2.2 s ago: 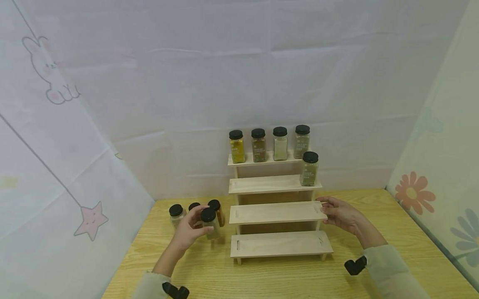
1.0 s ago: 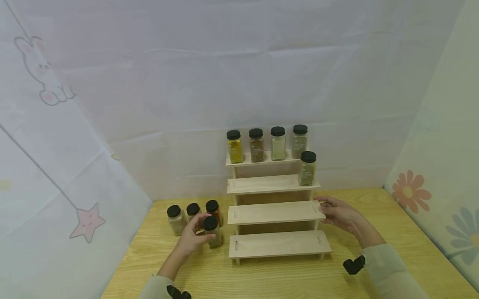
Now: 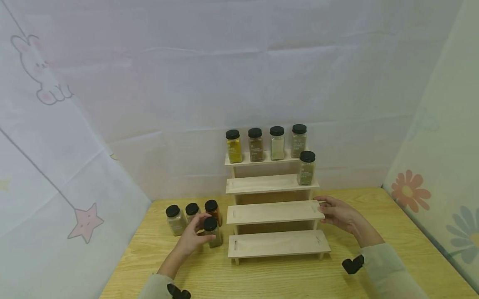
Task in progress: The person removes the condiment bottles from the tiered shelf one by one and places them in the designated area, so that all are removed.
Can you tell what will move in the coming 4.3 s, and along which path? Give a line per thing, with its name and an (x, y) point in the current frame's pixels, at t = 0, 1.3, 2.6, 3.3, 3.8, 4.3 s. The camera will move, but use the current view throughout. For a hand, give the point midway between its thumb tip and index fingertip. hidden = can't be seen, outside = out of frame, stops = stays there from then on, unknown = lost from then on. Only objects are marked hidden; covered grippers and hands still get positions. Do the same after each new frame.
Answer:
left hand: (207, 226) (248, 183) (286, 165) (297, 161) (302, 160) (302, 161)

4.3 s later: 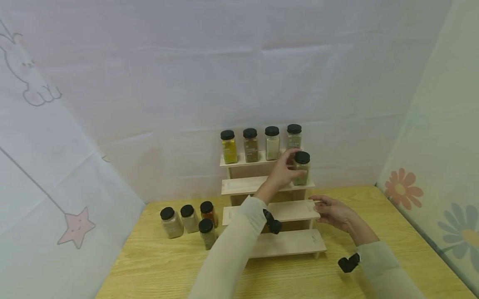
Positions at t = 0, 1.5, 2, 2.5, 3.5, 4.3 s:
black-lidded jar of olive-green spice: (301, 169) (253, 192) (220, 201) (199, 212) (185, 221) (187, 230)
left hand: (298, 161) (248, 185) (215, 194) (192, 204) (178, 214) (181, 224)

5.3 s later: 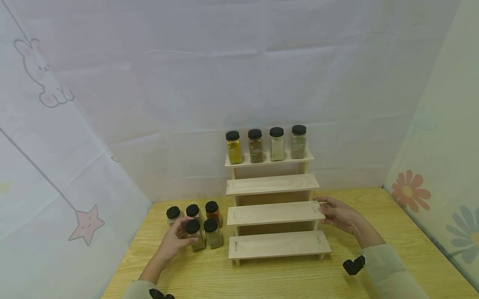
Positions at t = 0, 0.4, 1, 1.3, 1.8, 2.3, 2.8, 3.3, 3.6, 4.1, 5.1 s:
black-lidded jar of yellow spice: (234, 148) (234, 148) (234, 148) (234, 148) (234, 148) (234, 148) (234, 147) (229, 150) (219, 159) (198, 182) (168, 212)
left hand: (189, 229) (191, 228) (204, 190) (211, 171) (218, 149) (224, 142) (228, 140) (225, 142) (215, 152) (194, 176) (162, 208)

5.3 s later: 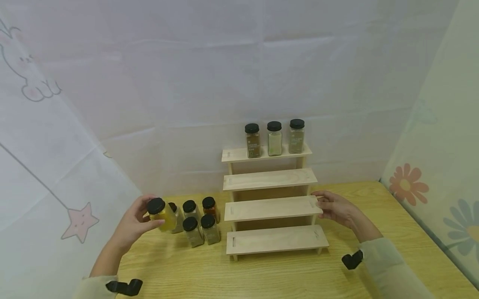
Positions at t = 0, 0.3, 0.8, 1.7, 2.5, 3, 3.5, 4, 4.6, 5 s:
black-lidded jar of yellow spice: (162, 214) (162, 218) (164, 225) (169, 231) (172, 235) (174, 238) (174, 239) (173, 240) stops
left hand: (155, 209) (154, 214) (157, 221) (162, 227) (166, 230) (167, 232) (167, 233) (167, 228) (173, 203) (190, 183)

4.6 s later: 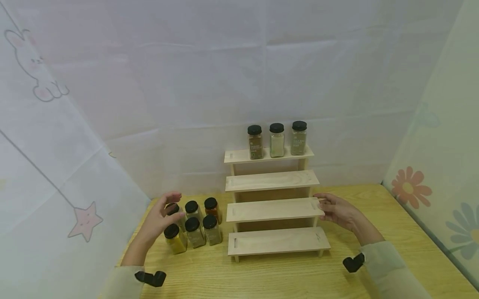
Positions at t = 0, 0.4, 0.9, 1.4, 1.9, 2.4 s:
left hand: (176, 203) (193, 183) (216, 160) (229, 145) (241, 139) (245, 136)

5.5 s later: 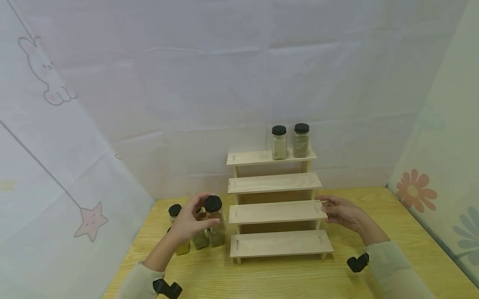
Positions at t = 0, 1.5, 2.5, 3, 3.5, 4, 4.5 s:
black-lidded jar of brown spice: (215, 213) (214, 244) (216, 252) stops
left hand: (211, 208) (210, 239) (212, 246) (211, 247) (210, 246) (212, 230) (224, 202)

